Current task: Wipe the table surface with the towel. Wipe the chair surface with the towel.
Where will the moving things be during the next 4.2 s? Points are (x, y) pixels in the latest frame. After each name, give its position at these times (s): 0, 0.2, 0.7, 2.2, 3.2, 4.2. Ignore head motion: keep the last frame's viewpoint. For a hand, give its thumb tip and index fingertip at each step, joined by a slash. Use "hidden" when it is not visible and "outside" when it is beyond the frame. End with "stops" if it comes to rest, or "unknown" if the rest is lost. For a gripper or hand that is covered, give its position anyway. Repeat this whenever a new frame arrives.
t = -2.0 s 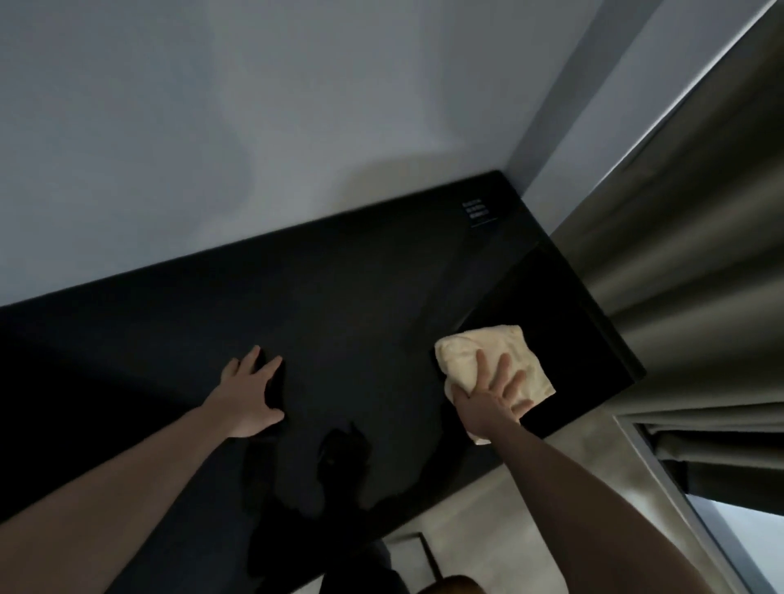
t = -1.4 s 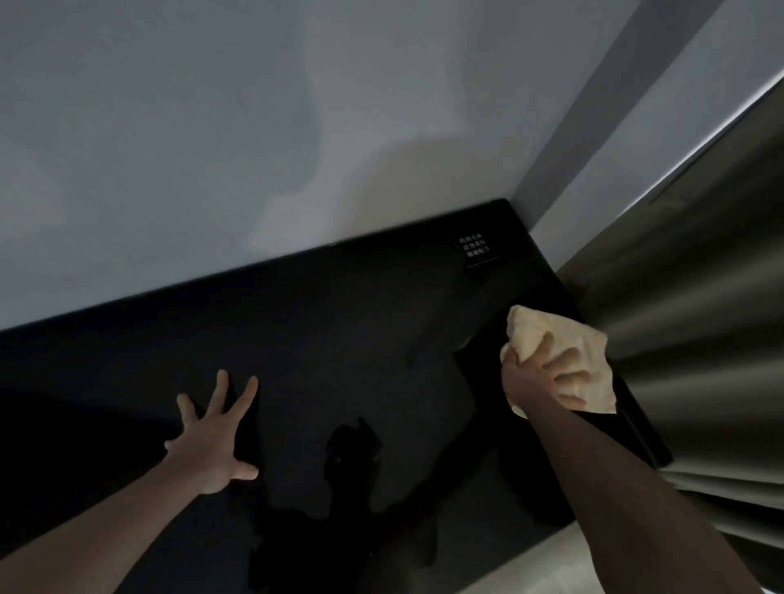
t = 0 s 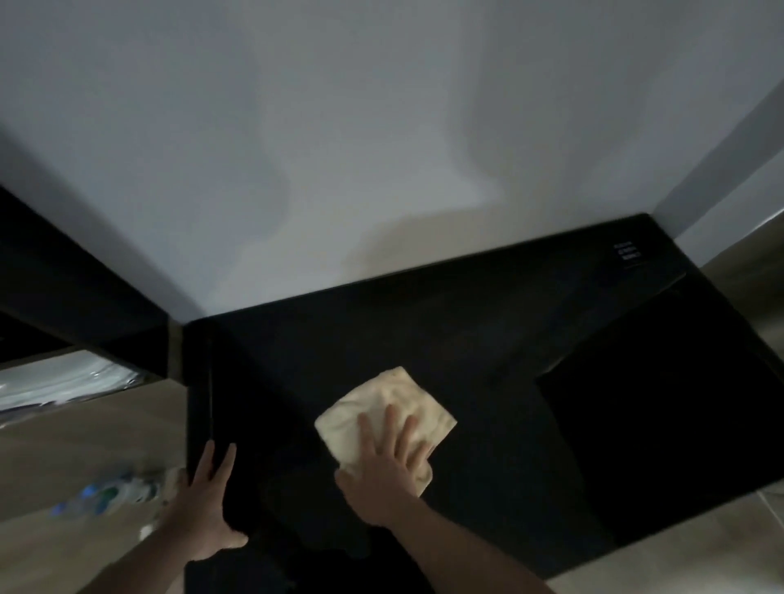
cream towel: (386, 425) (378, 430) (409, 341) outside outside outside
left hand: (258, 526)/(228, 434) (250, 536)/(220, 437) (245, 535)/(220, 434) outside/(193, 556) outside/(188, 554) outside
right hand: (342, 468)/(365, 415) (337, 466)/(361, 415) (358, 351)/(392, 312) outside outside outside

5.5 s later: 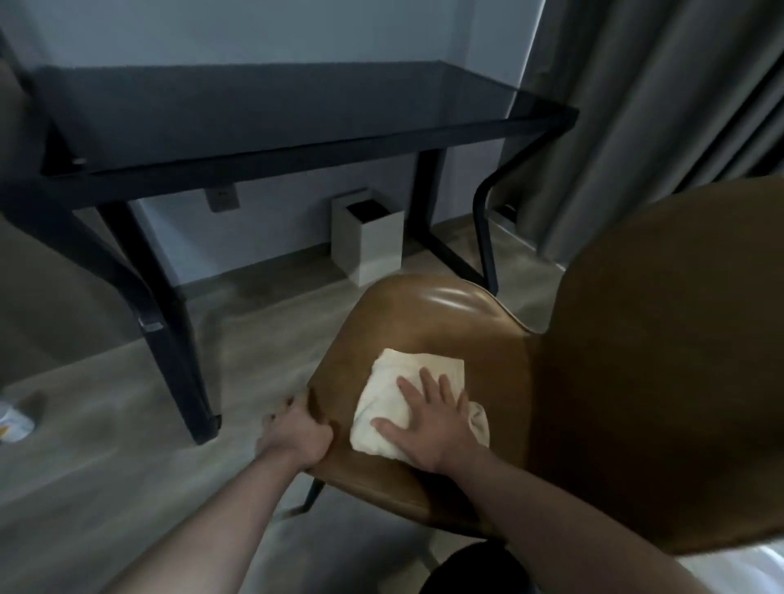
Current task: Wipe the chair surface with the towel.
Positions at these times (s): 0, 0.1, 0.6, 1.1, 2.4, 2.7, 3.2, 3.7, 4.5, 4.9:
cream towel: (416, 405) (419, 406) (412, 332) (483, 380) (465, 420) (400, 407) (403, 404) (463, 413) (448, 397) (460, 388)
left hand: (324, 416)/(305, 389) (349, 417)/(330, 381) (351, 406)/(335, 374) (355, 406)/(338, 375) (308, 416)/(303, 398) (302, 423)/(299, 401) (304, 422)/(301, 399) (352, 414)/(305, 392) (352, 414)/(308, 391) (352, 412)/(324, 381)
right hand: (377, 417)/(400, 373) (378, 417)/(407, 373) (382, 332)/(401, 304) (450, 372)/(482, 355) (423, 420)/(451, 389) (351, 409)/(386, 379) (368, 408)/(390, 372) (417, 414)/(445, 379) (414, 396)/(435, 364) (423, 378)/(449, 352)

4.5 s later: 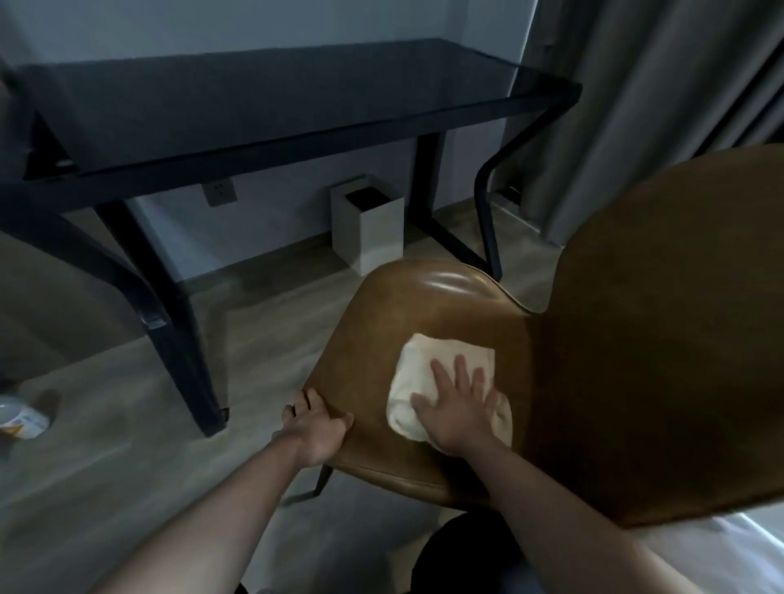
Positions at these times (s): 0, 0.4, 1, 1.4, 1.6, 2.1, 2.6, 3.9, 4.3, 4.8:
cream towel: (447, 388) (460, 379) (459, 326) (461, 399) (448, 386) (393, 306) (496, 311) (442, 405) (433, 334) (485, 360)
left hand: (351, 408)/(308, 385) (351, 406)/(323, 375) stops
right hand: (412, 389)/(434, 356) (421, 370)/(448, 343) (427, 327)/(450, 305) (414, 396)/(452, 368) (388, 389)/(433, 351) (358, 321)/(371, 285) (468, 309)/(500, 289) (397, 409)/(416, 372) (389, 337)/(417, 305) (448, 353)/(481, 333)

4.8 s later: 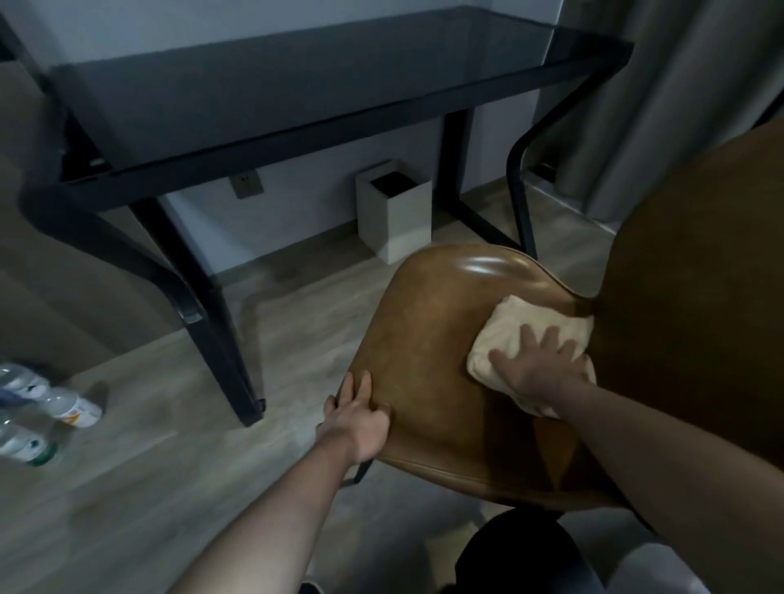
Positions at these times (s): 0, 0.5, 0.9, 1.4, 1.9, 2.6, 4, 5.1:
cream towel: (532, 353) (483, 367) (429, 305) (478, 402) (477, 326) (513, 419) (515, 354) (506, 452)
left hand: (387, 399)/(366, 369) (385, 398)/(365, 368) (386, 398)/(366, 366) (387, 402)/(365, 370) (385, 398)/(366, 368) (388, 401)/(365, 371) (385, 398)/(367, 369) (371, 432)/(337, 434)
right hand: (491, 346)/(526, 324) (429, 366)/(467, 333) (384, 319)/(407, 283) (437, 405)/(448, 369) (434, 330)/(462, 298) (469, 419)/(476, 384) (475, 350)/(496, 324) (443, 453)/(465, 411)

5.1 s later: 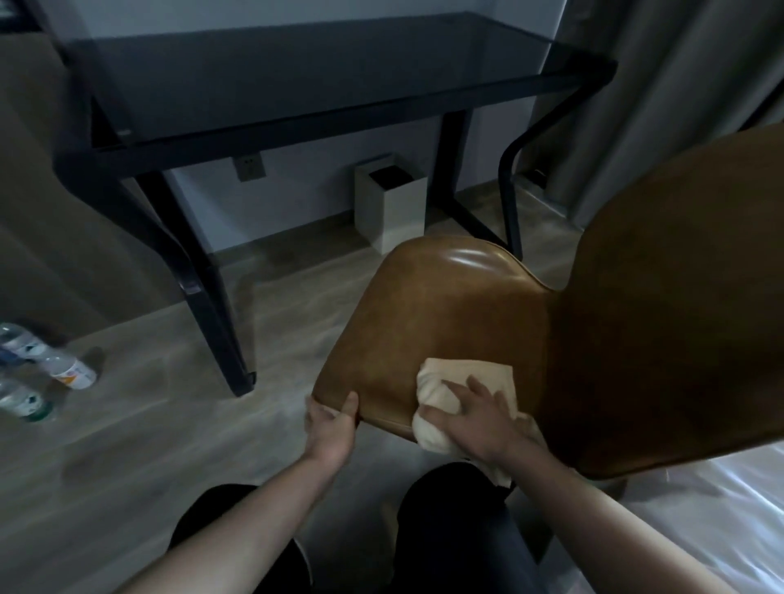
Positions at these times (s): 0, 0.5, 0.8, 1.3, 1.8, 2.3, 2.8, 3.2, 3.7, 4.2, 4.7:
cream towel: (470, 409) (406, 336) (392, 333) (439, 328) outside outside (660, 187) (621, 192) (537, 218) (601, 177) (541, 194)
brown leather chair: (551, 339) (536, 326) (526, 317) (559, 332) (559, 332) (534, 336) (454, 294) (438, 277) (438, 281) (436, 277) (429, 284)
left hand: (355, 389)/(325, 393) (340, 354)/(345, 351) (333, 316)/(337, 319) (293, 307)/(298, 306) (558, 398)/(527, 300) (580, 324)/(562, 289) (397, 264)/(395, 255) (360, 247)/(364, 234) (380, 158)/(417, 193) (369, 161)/(395, 210) (368, 168)/(400, 213)
right hand: (416, 406)/(439, 376) (382, 334)/(376, 321) (380, 320)/(372, 307) (442, 284)/(431, 266) outside unknown

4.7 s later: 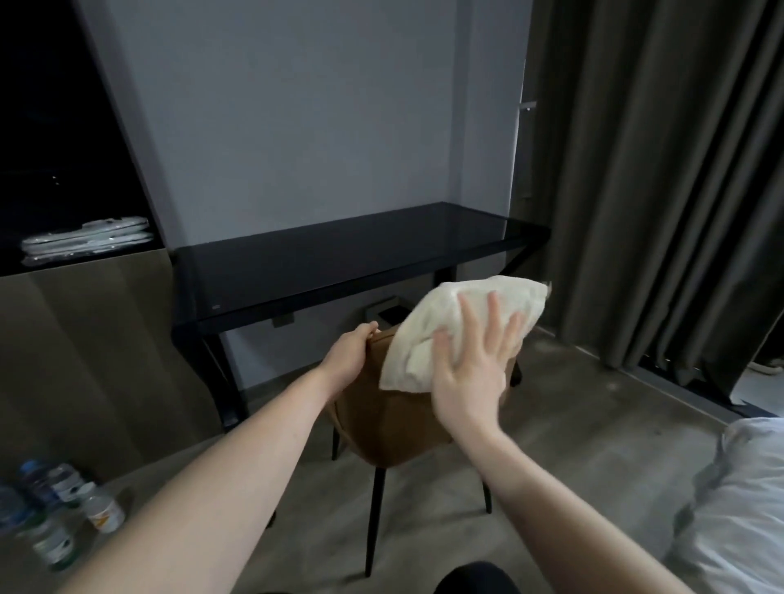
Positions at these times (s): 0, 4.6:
cream towel: (459, 331) (402, 453)
brown leather chair: (419, 392) (423, 374)
right hand: (441, 330)/(463, 294) (431, 423)/(413, 429)

